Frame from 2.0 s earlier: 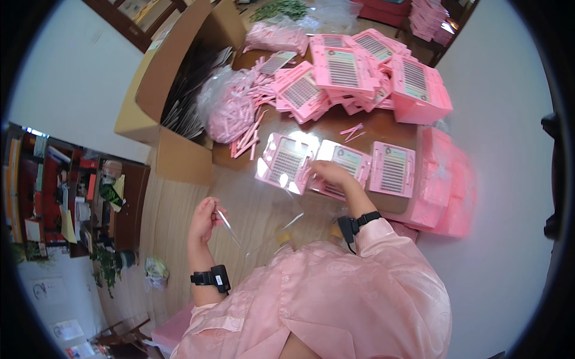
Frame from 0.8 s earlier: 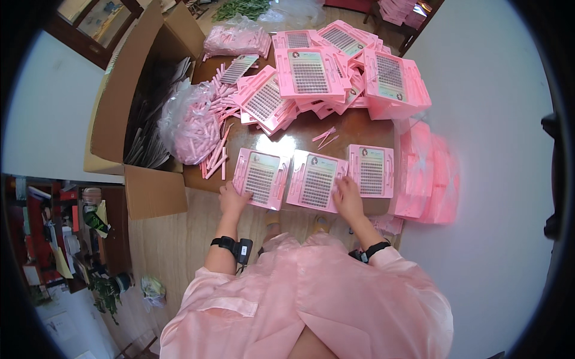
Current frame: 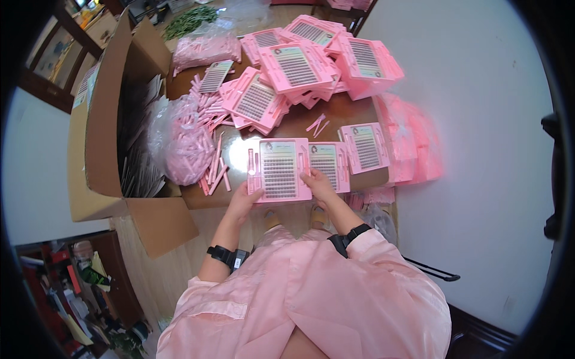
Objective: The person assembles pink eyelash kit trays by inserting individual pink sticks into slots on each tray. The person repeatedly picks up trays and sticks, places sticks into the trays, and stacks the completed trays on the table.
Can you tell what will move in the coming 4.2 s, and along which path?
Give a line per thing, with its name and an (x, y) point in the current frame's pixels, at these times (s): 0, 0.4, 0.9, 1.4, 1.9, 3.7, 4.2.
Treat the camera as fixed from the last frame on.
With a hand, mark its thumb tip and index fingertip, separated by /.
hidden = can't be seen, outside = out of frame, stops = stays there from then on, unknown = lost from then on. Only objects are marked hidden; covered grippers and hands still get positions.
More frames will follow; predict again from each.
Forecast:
pink eyelash tray: (279, 170) (369, 150) (361, 149) (376, 139) hidden hidden hidden
pink eyelash tray: (325, 166) (322, 168) (321, 173) (349, 151) (361, 149) (364, 122) (364, 122)
pink eyelash tray: (294, 66) (294, 66) (294, 66) (294, 66) (294, 66) (276, 167) (271, 167)
clear plastic lid: (279, 170) (369, 150) (362, 149) (376, 139) hidden hidden hidden
clear plastic lid: (325, 166) (322, 168) (321, 173) (349, 151) (361, 149) (364, 122) (364, 122)
left hand: (262, 188)/(262, 180) (310, 174)/(299, 168) (303, 175)/(296, 172) (326, 157)/(319, 150) (348, 150)/(336, 154) (239, 187)/(233, 185) (225, 179)/(224, 179)
right hand: (299, 174)/(297, 172) (386, 155)/(384, 150) (378, 151)/(383, 146) (361, 153)/(358, 149) (375, 148)/(375, 148) (296, 176)/(298, 179) (270, 180)/(277, 184)

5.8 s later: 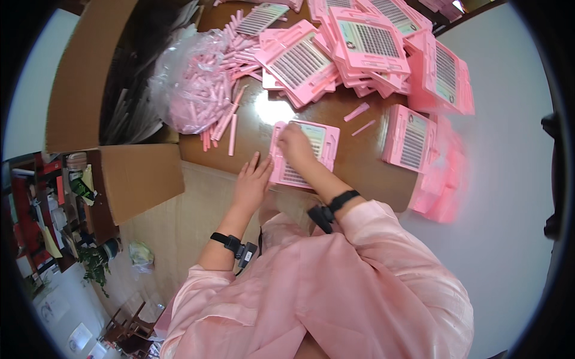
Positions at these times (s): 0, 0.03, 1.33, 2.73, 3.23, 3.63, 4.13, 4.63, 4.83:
left hand: (271, 181)/(272, 163) (271, 180)/(271, 163) (288, 135)/(280, 129) (278, 137)/(268, 131) stops
right hand: (284, 137)/(284, 135) (288, 138)/(287, 137) (332, 162)/(330, 162) (327, 163)/(327, 164) (328, 159)/(329, 164) (326, 163)/(327, 166) (327, 161)/(327, 162) (350, 155)/(349, 160) (439, 140)/(429, 141)

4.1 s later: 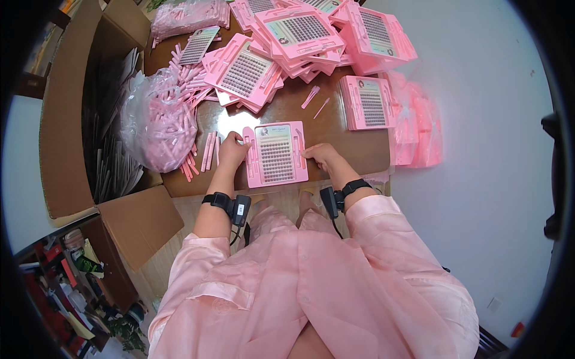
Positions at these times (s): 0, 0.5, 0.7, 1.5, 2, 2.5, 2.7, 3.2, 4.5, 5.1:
pink eyelash tray: (276, 153) (277, 153) (279, 152) (288, 160) (277, 151) (277, 153) (300, 144) (360, 104) (371, 103) (371, 103)
pink eyelash tray: (299, 30) (299, 30) (299, 30) (299, 30) (299, 30) (299, 30) (299, 30) (298, 31) (265, 160) (259, 160)
pink eyelash tray: (376, 33) (376, 33) (376, 33) (376, 33) (376, 33) (376, 33) (376, 33) (376, 33) (331, 165) (323, 148)
clear plastic lid: hidden hidden (399, 79) (316, 122) (275, 149) (273, 149) (297, 144) (356, 104) (371, 103) (371, 103)
left hand: (250, 144)/(240, 142) (250, 143)/(238, 142) (246, 144)/(239, 142) (194, 156)/(215, 148) (253, 165)/(245, 158) (253, 174)/(246, 171) (273, 166)/(266, 161) (269, 49)/(274, 56) (236, 134)/(235, 134) (214, 156)/(203, 160)
right hand: (301, 151)/(301, 152) (319, 138)/(320, 142) (393, 93)/(385, 97) (332, 120)/(335, 118) (301, 161)/(313, 165) (299, 162)/(304, 164) (322, 153)/(321, 149) (383, 117)/(387, 117) (335, 139)/(330, 138) (258, 136)/(258, 134)

